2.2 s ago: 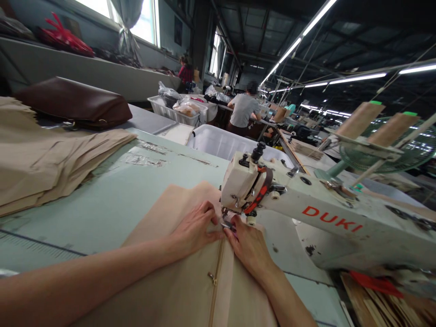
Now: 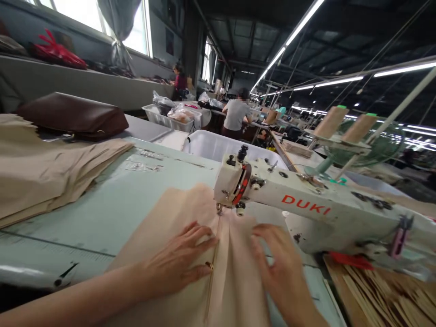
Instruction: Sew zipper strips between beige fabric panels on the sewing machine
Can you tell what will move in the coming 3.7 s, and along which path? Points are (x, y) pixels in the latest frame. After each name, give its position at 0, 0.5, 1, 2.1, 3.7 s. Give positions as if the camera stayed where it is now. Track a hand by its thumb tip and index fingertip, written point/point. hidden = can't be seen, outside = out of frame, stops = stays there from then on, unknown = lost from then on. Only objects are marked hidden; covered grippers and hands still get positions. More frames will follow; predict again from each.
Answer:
beige fabric panels with zipper: (204, 263) (206, 249) (207, 247) (204, 253) (208, 239)
left hand: (210, 269)/(224, 244) (208, 273)/(227, 236) (206, 271)/(225, 233) (206, 269)/(224, 239) (212, 247)/(224, 224)
right hand: (266, 242)/(259, 236) (230, 254)/(215, 234) (241, 236)/(239, 222) (229, 254)/(210, 245) (234, 236)/(218, 226)

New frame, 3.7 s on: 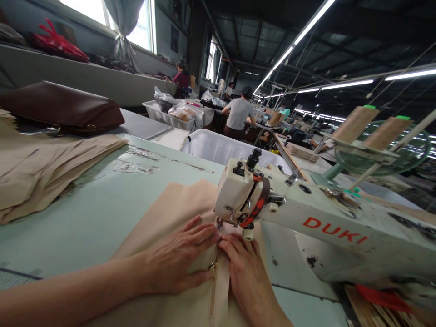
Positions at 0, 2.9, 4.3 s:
beige fabric panels with zipper: (204, 263) outside outside
right hand: (236, 259)/(216, 245) (218, 324)/(225, 276) (237, 264)/(231, 273)

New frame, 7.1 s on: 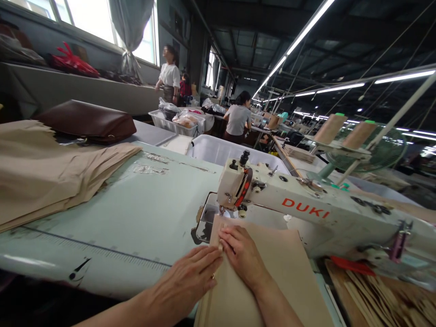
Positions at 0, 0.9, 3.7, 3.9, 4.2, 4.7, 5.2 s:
beige fabric panels with zipper: (252, 277) (249, 269) (208, 274) (216, 275) (220, 284) (221, 276) (217, 281)
left hand: (214, 279)/(230, 265) (213, 288)/(226, 254) unknown
right hand: (223, 241)/(215, 234) (222, 246)/(217, 225) (219, 249)/(219, 226) (221, 247)/(217, 226) (221, 257)/(212, 235) (221, 259)/(211, 238) (219, 257)/(214, 232)

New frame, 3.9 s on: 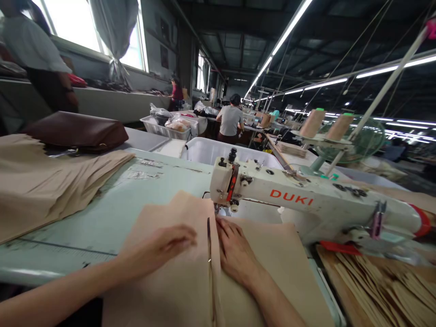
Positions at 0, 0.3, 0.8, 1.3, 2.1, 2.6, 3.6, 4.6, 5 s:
beige fabric panels with zipper: (213, 268) (218, 276) (219, 269) (214, 273) (213, 272) (213, 268) (215, 251) (214, 258) (217, 264)
left hand: (187, 250)/(195, 246) (209, 245)/(215, 225) (212, 230)/(212, 228) (206, 254)/(214, 230) (207, 252)/(218, 233) (208, 256)/(217, 232) (211, 244)/(219, 222) (212, 243)/(220, 219) outside/(210, 298)
right hand: (217, 242)/(212, 222) (217, 252)/(208, 232) (217, 254)/(207, 234) (216, 251)/(210, 229) (218, 251)/(211, 228) (231, 234)/(223, 223) (222, 229)/(216, 218) (222, 228)/(216, 218) outside

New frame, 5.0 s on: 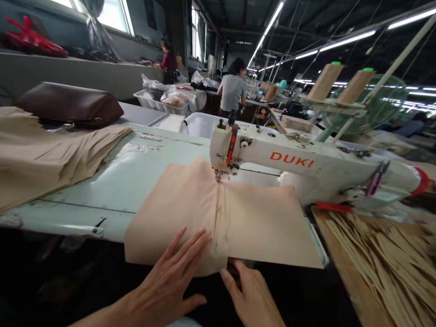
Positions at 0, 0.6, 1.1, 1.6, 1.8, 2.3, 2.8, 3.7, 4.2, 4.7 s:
beige fabric panels with zipper: (218, 220) (216, 222) (211, 223) (209, 221) (209, 219) (212, 219) (214, 222) (213, 223) (214, 210) (215, 199)
left hand: (199, 281)/(212, 242) (193, 235)/(206, 223) (195, 219)/(205, 219) (195, 218)/(206, 219) (196, 221)/(207, 225) (196, 236)/(209, 238) (189, 267)/(213, 258) (198, 291)/(217, 249) unknown
right hand: (222, 269)/(220, 268) (222, 260)/(207, 246) (219, 244)/(214, 244) (214, 247)/(208, 249) (220, 248)/(213, 249) (216, 251)/(209, 251) (223, 260)/(218, 264) (226, 228)/(210, 211) (226, 217)/(212, 203) (228, 203)/(213, 192)

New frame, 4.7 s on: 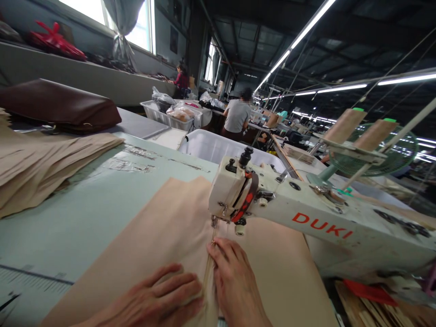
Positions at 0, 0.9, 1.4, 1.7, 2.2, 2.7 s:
beige fabric panels with zipper: (208, 263) (213, 257) (214, 241) (216, 231) (215, 225) (215, 220)
left hand: outside/(211, 318) outside/(213, 288) outside/(217, 266) (196, 306)/(219, 248) (200, 287)/(221, 242) (202, 273)/(221, 232)

